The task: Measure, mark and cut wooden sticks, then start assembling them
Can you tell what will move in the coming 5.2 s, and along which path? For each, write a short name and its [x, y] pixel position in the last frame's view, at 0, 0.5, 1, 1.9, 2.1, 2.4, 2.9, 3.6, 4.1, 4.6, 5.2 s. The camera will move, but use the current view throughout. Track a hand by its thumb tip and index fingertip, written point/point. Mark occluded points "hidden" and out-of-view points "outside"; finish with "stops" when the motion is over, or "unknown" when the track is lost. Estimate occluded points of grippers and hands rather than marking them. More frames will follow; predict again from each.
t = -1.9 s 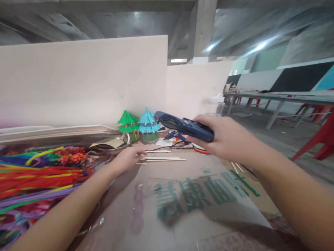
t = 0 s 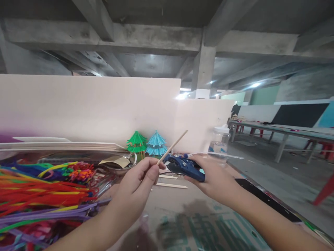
dark blue cutting shears: [183, 167] [183, 168] [179, 173] [179, 176] [179, 176] [179, 175] [179, 175] [180, 175] [174, 182] [172, 176] [177, 172]
thin wooden stick: [169, 151] [173, 156] [177, 162] [176, 163] [177, 162] [177, 162] [177, 161] [175, 160] [169, 168] [161, 163] [164, 156]
left hand: [158, 164]/[162, 170] [161, 170]/[164, 179] [162, 177]/[161, 190] [159, 178]/[160, 194] [157, 178]/[159, 195] [157, 177]/[160, 193] [157, 176]/[160, 193] [159, 177]/[160, 193] [178, 187]/[169, 170] [173, 178]/[163, 168] [166, 181]/[163, 148]
right hand: [186, 175]/[184, 162] [184, 176]/[182, 160] [186, 182]/[180, 165] [187, 183]/[180, 167] [188, 184]/[181, 167] [188, 184]/[181, 169] [188, 185]/[181, 170] [191, 184]/[183, 172] [189, 190]/[181, 179] [187, 184]/[183, 176] [185, 182]/[188, 186]

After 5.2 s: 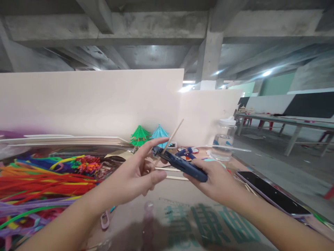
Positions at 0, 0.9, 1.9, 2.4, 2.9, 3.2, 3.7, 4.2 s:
dark blue cutting shears: [179, 164] [175, 170] [175, 173] [173, 175] [213, 132] [217, 119] [205, 135] [200, 149]
thin wooden stick: [165, 149] [155, 159] [159, 162] [162, 164] hidden hidden hidden hidden
left hand: [167, 172]/[164, 140] [161, 171]/[170, 150] [165, 178]/[176, 153] [165, 180]/[176, 151] [174, 170]/[177, 164] [242, 192]/[242, 188] [168, 173]/[174, 175] [155, 164]/[158, 164]
right hand: [187, 173]/[191, 178] [177, 188]/[181, 190] [177, 186]/[178, 186] [176, 188]/[175, 184] [219, 144]/[218, 141] [226, 135]/[227, 133] [219, 147]/[216, 140] [225, 155]/[217, 144]

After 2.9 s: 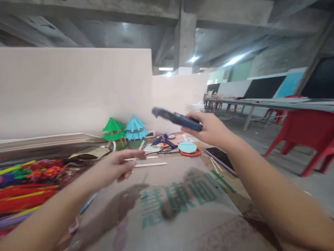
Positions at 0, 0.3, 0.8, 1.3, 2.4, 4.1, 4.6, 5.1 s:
dark blue cutting shears: [177, 119] [178, 105] [171, 123] [166, 137] [161, 142] [147, 149] [151, 154] [152, 151]
thin wooden stick: [144, 158] [144, 158] [144, 158] [144, 158] [144, 158] [128, 133] [117, 110] [105, 99]
left hand: [141, 162]/[146, 155] [205, 168]/[206, 164] [141, 165]/[147, 166] [128, 158]/[133, 158] [134, 166]/[136, 166] [129, 149]/[129, 145] [101, 129]/[107, 140] [101, 132]/[109, 140]
right hand: [182, 130]/[183, 127] [186, 120]/[188, 118] [183, 133]/[181, 126] [188, 140]/[180, 131] [181, 142]/[175, 135] [166, 150]/[158, 139] [170, 143]/[167, 143] [170, 142]/[165, 139]

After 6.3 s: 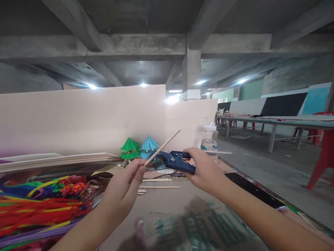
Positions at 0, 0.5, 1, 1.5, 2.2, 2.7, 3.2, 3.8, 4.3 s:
dark blue cutting shears: [174, 162] [169, 168] [170, 168] [171, 168] [171, 169] [170, 168] [167, 180] [167, 185] [168, 186]
thin wooden stick: [159, 151] [168, 155] [168, 155] [169, 156] [170, 156] [160, 154] [157, 165] [160, 169] [163, 170]
left hand: [144, 167]/[149, 172] [147, 173]/[148, 183] [148, 174]/[149, 182] [147, 173]/[155, 174] [147, 174]/[149, 185] [148, 170]/[149, 178] [150, 172]/[152, 178] [150, 174]/[152, 181] [151, 176]/[153, 180]
right hand: [183, 167]/[180, 156] [175, 176]/[173, 162] [173, 176]/[172, 162] [176, 175]/[172, 165] [177, 177]/[172, 165] [171, 180]/[172, 177] [161, 196]/[168, 197] [160, 200]/[165, 203] [161, 203]/[165, 205]

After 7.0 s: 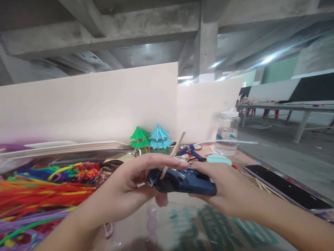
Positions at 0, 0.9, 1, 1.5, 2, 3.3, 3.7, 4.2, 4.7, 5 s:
left hand: [161, 188]/[181, 166] [153, 189]/[179, 165] [153, 189]/[180, 165] [157, 188]/[179, 163] [155, 187]/[180, 165] [159, 187]/[180, 166] [159, 186]/[179, 165] [154, 188]/[177, 165] stops
right hand: [191, 190]/[184, 178] [189, 190]/[181, 174] [188, 191]/[179, 173] [190, 187]/[180, 172] [190, 187]/[182, 174] [192, 187]/[182, 175] [193, 188]/[185, 177] stops

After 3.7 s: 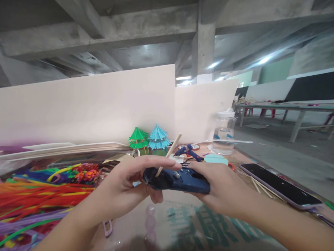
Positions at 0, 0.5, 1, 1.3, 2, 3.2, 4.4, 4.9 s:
dark blue cutting shears: [176, 179] [177, 179] [178, 180] [178, 180] [177, 181] [177, 177] [175, 175] [155, 226]
thin wooden stick: [160, 170] [160, 170] [161, 171] [161, 172] [159, 172] [161, 170] [165, 148] hidden
left hand: [157, 184]/[176, 164] [152, 187]/[173, 164] [152, 187]/[174, 164] [153, 189]/[174, 165] [156, 188]/[173, 163] [158, 186]/[174, 158] [162, 174]/[170, 156] [188, 177]/[196, 167]
right hand: [190, 186]/[183, 176] [190, 186]/[183, 177] [189, 187]/[181, 176] [190, 187]/[182, 177] [190, 186]/[183, 179] [189, 183]/[186, 180] [178, 187]/[176, 182] [176, 221]/[170, 200]

